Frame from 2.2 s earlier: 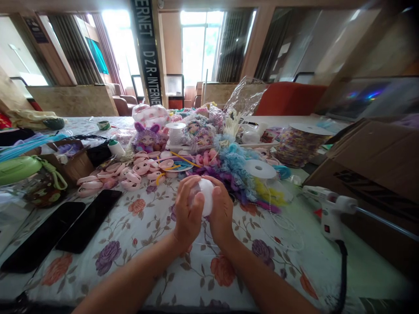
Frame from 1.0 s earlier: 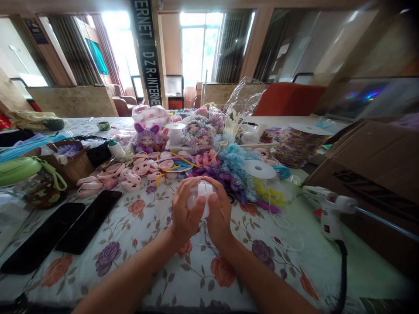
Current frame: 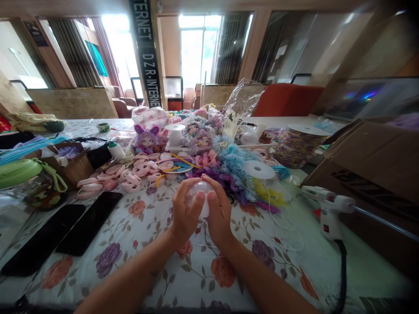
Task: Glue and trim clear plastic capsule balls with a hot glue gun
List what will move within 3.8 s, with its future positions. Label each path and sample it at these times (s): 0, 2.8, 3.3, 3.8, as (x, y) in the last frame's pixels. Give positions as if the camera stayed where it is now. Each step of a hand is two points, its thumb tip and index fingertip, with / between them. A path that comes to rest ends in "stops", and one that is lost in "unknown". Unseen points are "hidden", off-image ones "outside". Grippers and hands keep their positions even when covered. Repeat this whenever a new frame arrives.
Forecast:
left hand: (202, 189)/(201, 181) (225, 212)/(219, 184) (212, 207)/(212, 176) (215, 212)/(215, 177)

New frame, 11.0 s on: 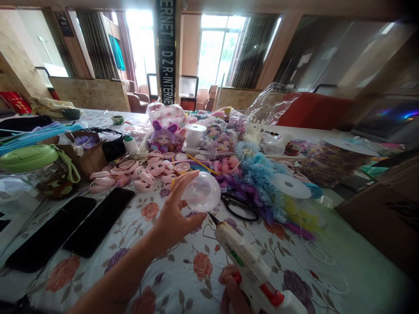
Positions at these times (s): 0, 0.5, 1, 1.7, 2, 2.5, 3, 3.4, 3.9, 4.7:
clear plastic capsule ball: (202, 192) (201, 191) (200, 192) (227, 226) (227, 225) (225, 226) (222, 227) (221, 226) stops
white hot glue gun: hidden hidden (293, 253) (281, 198) (276, 199) (267, 199) (260, 199) (257, 199) (259, 198) (254, 200)
left hand: (204, 213)/(198, 175) (202, 209)/(200, 175) (208, 212)/(194, 172) (225, 251)/(224, 200) (226, 250)/(225, 200) (225, 250)/(225, 202) (218, 245)/(221, 203) (216, 242)/(221, 203) (222, 241)/(221, 198) (213, 238)/(219, 200)

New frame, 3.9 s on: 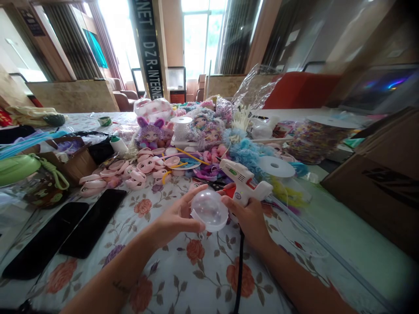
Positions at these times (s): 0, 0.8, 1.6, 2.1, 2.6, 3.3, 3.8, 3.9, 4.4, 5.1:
clear plastic capsule ball: (209, 210) (207, 211) (206, 210) (207, 209) (207, 209) (208, 205) (207, 203) (205, 203) (189, 187) (203, 196)
white hot glue gun: (242, 181) (237, 184) (235, 184) (237, 184) (241, 183) (252, 184) (252, 184) (248, 185) (254, 183) (250, 184)
left hand: (207, 226)/(208, 186) (200, 224)/(206, 188) (198, 223)/(205, 185) (193, 206)/(204, 184) (205, 236)/(206, 187) (198, 208)/(205, 184) (214, 234)/(201, 181) (211, 228)/(201, 183) (201, 206)/(181, 167) (207, 219)/(192, 176)
right hand: (220, 193)/(225, 188) (217, 196)/(222, 191) (215, 196)/(220, 192) (217, 195)/(221, 193) (218, 198)/(222, 191) (220, 201)/(226, 190) (219, 200)/(228, 190) (217, 200)/(226, 191) (228, 188)/(229, 186) (219, 197)/(224, 189)

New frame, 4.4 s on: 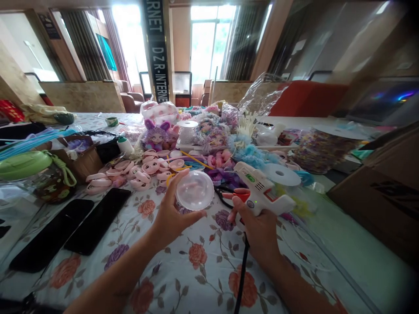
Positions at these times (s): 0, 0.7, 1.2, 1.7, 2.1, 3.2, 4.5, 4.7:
clear plastic capsule ball: (195, 191) (209, 201) (211, 199) (211, 199) (211, 199) (209, 196) (194, 182) (195, 182)
left hand: (206, 210)/(188, 171) (213, 224)/(198, 180) (212, 221)/(202, 179) (212, 220)/(202, 180) (212, 219)/(201, 180) (210, 217)/(200, 179) (198, 200)/(181, 166) (198, 201)/(182, 166)
right hand: (234, 194)/(235, 192) (224, 202)/(229, 195) stops

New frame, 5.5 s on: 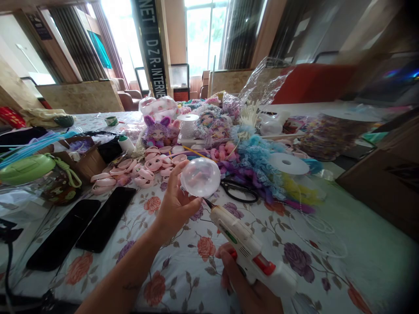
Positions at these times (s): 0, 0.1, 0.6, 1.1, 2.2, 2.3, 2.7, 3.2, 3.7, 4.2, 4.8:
clear plastic capsule ball: (200, 178) (200, 178) (200, 178) (200, 178) (191, 172) (192, 173) (197, 180) (225, 213) (234, 212) (231, 210) (228, 209)
white hot glue gun: (245, 246) (245, 246) (245, 246) (244, 246) (263, 240) (272, 237) (293, 243) (291, 198) (292, 207) (286, 206) (282, 206)
left hand: (205, 196)/(187, 161) (205, 196)/(187, 162) (205, 196)/(187, 162) (204, 195)/(188, 162) (198, 192)/(181, 160) (199, 193)/(181, 159) (207, 200)/(189, 163) (225, 235)/(216, 191) (227, 227)/(220, 187) (222, 209)/(225, 192) (220, 210)/(223, 193)
right hand: (225, 247)/(220, 263) (224, 249)/(222, 270) (223, 248)/(222, 270) (222, 249)/(223, 274) (236, 240)/(228, 245) (241, 237)/(234, 246) (262, 237)/(251, 235) (254, 203)/(255, 204) (252, 211)/(255, 205) (247, 211)/(253, 206) (245, 213)/(254, 209)

